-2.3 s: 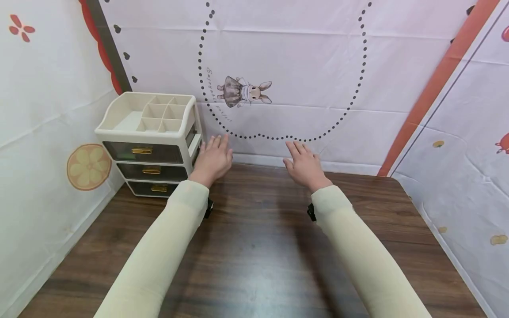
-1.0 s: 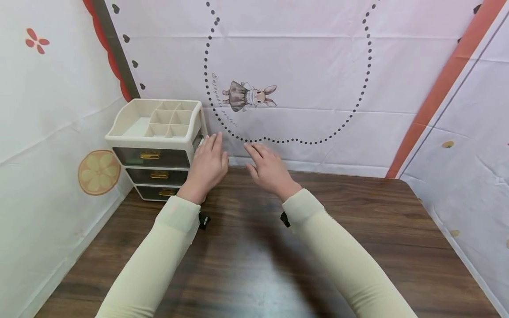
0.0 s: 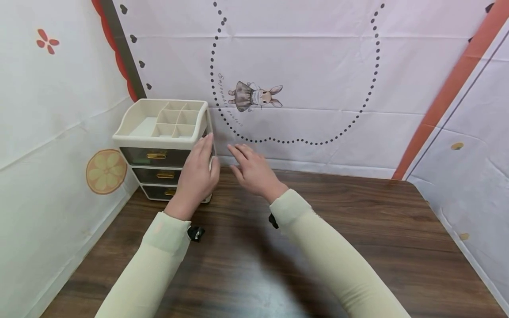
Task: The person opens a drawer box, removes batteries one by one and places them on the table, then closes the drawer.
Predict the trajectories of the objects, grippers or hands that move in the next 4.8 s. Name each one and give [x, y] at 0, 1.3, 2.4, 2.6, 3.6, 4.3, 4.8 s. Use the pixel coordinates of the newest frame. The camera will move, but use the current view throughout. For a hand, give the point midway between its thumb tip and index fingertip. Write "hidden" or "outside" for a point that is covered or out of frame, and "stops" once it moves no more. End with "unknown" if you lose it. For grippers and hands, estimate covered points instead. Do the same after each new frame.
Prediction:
cream three-drawer organizer box: [165, 148] [165, 148] [165, 148] [164, 149] [171, 149] [196, 150] [215, 151]
translucent drawer with gold handle: [157, 157] [157, 157] [157, 157] [155, 157] [165, 158] [193, 159] [213, 160]
left hand: [210, 144] [148, 139] [105, 142] [105, 141] [122, 141] [150, 145] [170, 147]
right hand: [226, 156] [200, 154] [190, 150] [190, 150] [199, 154] [227, 154] [247, 156]

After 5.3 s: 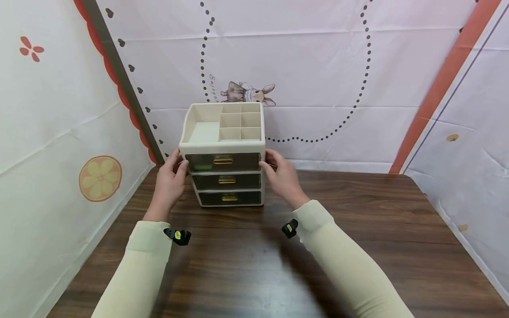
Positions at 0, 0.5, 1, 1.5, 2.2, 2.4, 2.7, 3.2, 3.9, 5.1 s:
cream three-drawer organizer box: [224, 154] [243, 153] [261, 151] [276, 149] [283, 147] stops
translucent drawer with gold handle: [223, 162] [243, 161] [261, 160] [275, 157] [283, 155] [283, 156] [283, 156] [282, 155] [280, 155] [282, 162]
left hand: [180, 151] [200, 150] [219, 148] [235, 145] [243, 146] stops
right hand: [257, 156] [277, 156] [296, 155] [311, 153] [317, 153] [319, 154] [319, 155] [317, 148] [276, 156] [276, 168]

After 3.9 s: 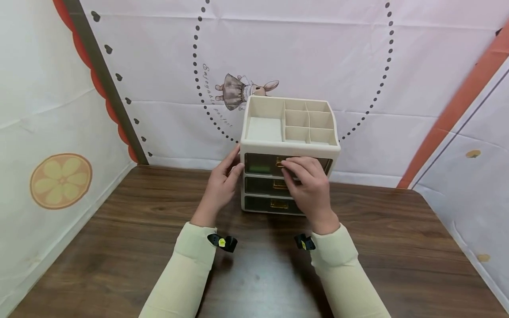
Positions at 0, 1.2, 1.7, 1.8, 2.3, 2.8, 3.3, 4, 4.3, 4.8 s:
translucent drawer with gold handle: [285, 164] [288, 175] [291, 186] [292, 187] [288, 189] stops
black battery: hidden hidden [297, 159] [298, 160] [298, 163] [299, 165] [301, 194] hidden hidden hidden
blue and black battery: hidden hidden [295, 164] [294, 166] [295, 169] [295, 172] [296, 201] [298, 208] [299, 211] [300, 216]
right hand: [279, 165] [280, 182] [284, 198] [283, 200] [278, 204] [280, 211] [280, 214] [281, 218] [283, 214] [295, 187]

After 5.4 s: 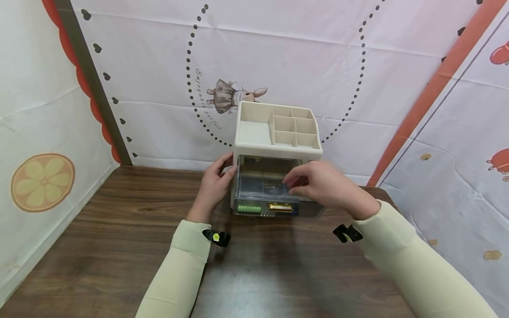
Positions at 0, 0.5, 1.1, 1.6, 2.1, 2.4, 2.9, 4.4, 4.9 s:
black battery: hidden hidden [281, 196] [293, 185] [317, 172] [332, 169] [345, 176] hidden hidden
left hand: [233, 159] [233, 159] [233, 159] [232, 165] [232, 168] stops
right hand: [283, 190] [281, 200] [278, 196] [290, 188] [315, 175] [328, 172] [341, 177] [311, 202] unknown

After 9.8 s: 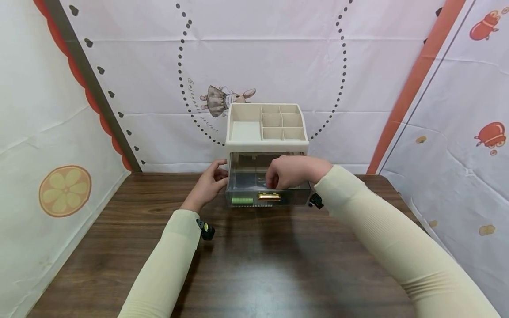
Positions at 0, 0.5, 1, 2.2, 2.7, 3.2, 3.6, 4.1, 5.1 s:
blue and black battery: hidden hidden hidden [288, 163] [300, 159] [313, 158] [321, 164] [321, 169] [319, 181]
right hand: [270, 190] [274, 190] [266, 188] [284, 166] [297, 160] [310, 159] [315, 162] [316, 167] [314, 179]

